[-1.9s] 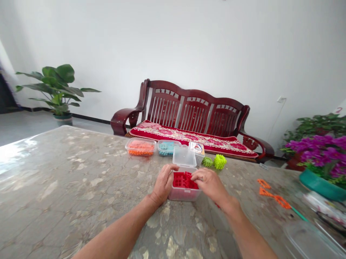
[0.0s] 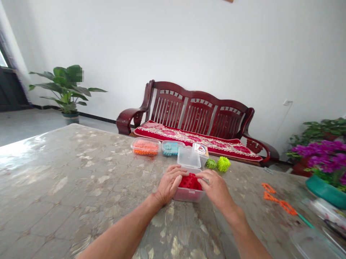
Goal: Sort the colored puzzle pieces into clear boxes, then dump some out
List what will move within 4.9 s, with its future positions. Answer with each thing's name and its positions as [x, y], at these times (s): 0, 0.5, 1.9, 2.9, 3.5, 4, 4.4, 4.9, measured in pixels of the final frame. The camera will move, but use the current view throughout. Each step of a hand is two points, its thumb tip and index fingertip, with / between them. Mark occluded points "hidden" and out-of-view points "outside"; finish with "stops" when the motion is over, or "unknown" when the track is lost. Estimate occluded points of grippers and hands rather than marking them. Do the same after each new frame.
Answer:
left hand: [181, 175]/[189, 178] [181, 175]/[190, 180] [179, 171]/[175, 158] [181, 174]/[180, 160] [175, 165]/[179, 167] [183, 172]/[187, 173] [189, 194]/[191, 172] [185, 198]/[184, 164]
right hand: [199, 179]/[194, 178] [197, 180]/[193, 182] [195, 173]/[195, 164] [195, 176]/[199, 164] [210, 165]/[202, 162] [188, 199]/[188, 169] [187, 196]/[187, 169] [191, 198]/[203, 171]

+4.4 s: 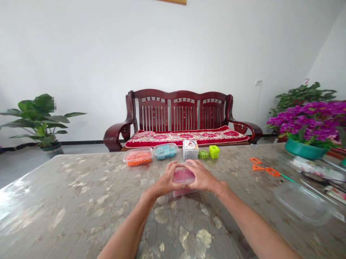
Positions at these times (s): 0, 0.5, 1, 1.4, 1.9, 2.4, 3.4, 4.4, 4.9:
clear hinged box of red pieces: [183, 181] [187, 177] [179, 171] [165, 167] [163, 165] [163, 165] [163, 165] [166, 163] [163, 166]
shallow clear plastic container: [302, 205] [302, 205] [302, 205] [302, 205] [302, 205] [302, 205] [291, 199] [209, 182] [203, 179]
clear plastic lid: [303, 201] [303, 201] [303, 201] [303, 201] [303, 201] [303, 201] [292, 195] [210, 179] [204, 177]
left hand: [186, 187]/[184, 167] [184, 191]/[177, 162] [176, 175]/[164, 157] [162, 172]/[152, 153] [158, 176]/[155, 164] [167, 192]/[158, 182] [169, 193]/[169, 182] [168, 176]/[168, 152] [162, 170]/[170, 151]
right hand: [186, 189]/[180, 165] [189, 190]/[196, 163] [194, 188]/[192, 174] [195, 187]/[191, 178] [198, 185]/[192, 179] [234, 174]/[233, 161] [255, 182]/[262, 183] [221, 173]/[217, 170] [216, 173]/[211, 172]

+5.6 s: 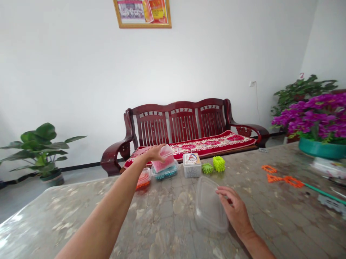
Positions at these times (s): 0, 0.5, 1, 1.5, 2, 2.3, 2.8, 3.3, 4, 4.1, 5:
shallow clear plastic container: [211, 206] [200, 205] [198, 207] [190, 207] [184, 206] [177, 210] [180, 209] [186, 206] [184, 204] [184, 204] [199, 197]
clear plastic lid: [212, 202] [201, 202] [198, 203] [190, 202] [183, 200] [177, 205] [181, 204] [189, 203] [186, 200] [187, 201] [200, 194]
left hand: [164, 162]/[166, 145] [166, 165]/[167, 147] [190, 207]/[182, 186] [188, 213]/[176, 187] [177, 227]/[181, 198] [170, 233]/[176, 200] [182, 215]/[169, 178] [199, 225]/[182, 180] [193, 216]/[184, 183] [195, 219]/[185, 184] [193, 208]/[193, 210]
right hand: [220, 194]/[216, 194] [218, 195]/[215, 186] [213, 192]/[209, 185] [217, 191]/[211, 193] [213, 209]/[211, 206] [201, 219]/[194, 203] [199, 217]/[192, 211] [199, 214]/[194, 213] [198, 214]/[195, 221] [201, 217]/[195, 221] [205, 211]/[203, 216]

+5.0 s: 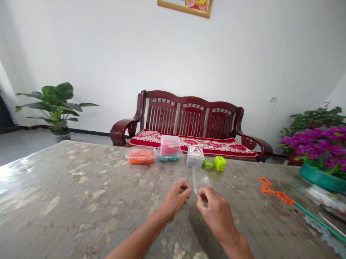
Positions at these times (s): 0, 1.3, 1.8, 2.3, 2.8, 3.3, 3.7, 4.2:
shallow clear plastic container: [200, 183] [192, 185] [193, 188] [191, 189] [189, 188] [176, 189] [174, 189] [178, 186]
clear plastic lid: [202, 181] [194, 183] [196, 185] [199, 178] [211, 174] [219, 184] [233, 194] [229, 197]
left hand: [192, 191]/[190, 193] [197, 204]/[195, 164] [195, 206]/[193, 165] [195, 210]/[187, 172] [178, 203]/[177, 191] [180, 208]/[176, 180] [169, 204]/[162, 173] [169, 197]/[170, 175]
right hand: [203, 195]/[200, 199] [200, 187]/[201, 198] [203, 185]/[206, 199] [210, 181]/[209, 193] [226, 186]/[223, 184] [240, 199]/[233, 196] [262, 204]/[257, 195] [251, 202]/[245, 193]

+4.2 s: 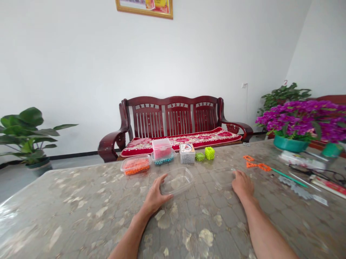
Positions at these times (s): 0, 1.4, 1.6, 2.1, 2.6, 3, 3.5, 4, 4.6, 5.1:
shallow clear plastic container: [176, 183] [181, 182] [181, 183] [181, 183] [181, 183] [181, 182] [182, 184] [185, 187] [181, 190] [181, 190]
stack of green puzzle pieces: [200, 157] [200, 157] [200, 157] [200, 157] [198, 158] [198, 159] [197, 170] [198, 173] [183, 178] [177, 186]
left hand: [170, 195]/[167, 175] [174, 195]/[171, 177] [173, 195]/[172, 179] [172, 197]/[173, 181] [173, 198]/[173, 181] [174, 198]/[173, 181] [174, 199]/[174, 182] [178, 203]/[176, 181] [179, 203]/[174, 177] [180, 203]/[172, 174]
right hand: [238, 178]/[233, 173] [234, 176]/[232, 170] [236, 176]/[233, 170] [207, 162]/[200, 153] [204, 162]/[196, 153] [202, 163]/[196, 158] [201, 174]/[196, 169] [202, 178]/[196, 168] [185, 185]/[179, 171] [180, 192]/[172, 180]

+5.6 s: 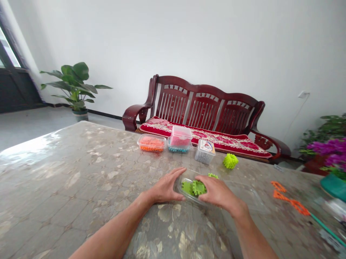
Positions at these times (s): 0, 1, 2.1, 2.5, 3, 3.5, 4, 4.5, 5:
green puzzle piece: [213, 176] [213, 176] [204, 173] [191, 184] [198, 187] stops
stack of neon yellow-green puzzle pieces: [230, 161] [230, 161] [230, 161] [230, 161] [230, 161] [230, 161] [230, 161] [229, 163] [222, 169]
right hand: [201, 197]/[194, 179] [209, 191]/[201, 190] [208, 181]/[203, 163] [194, 190]/[187, 178] [201, 193]/[195, 179] [236, 164]/[240, 158] [227, 158]/[240, 152] [226, 153]/[227, 157] [218, 160]/[220, 164]

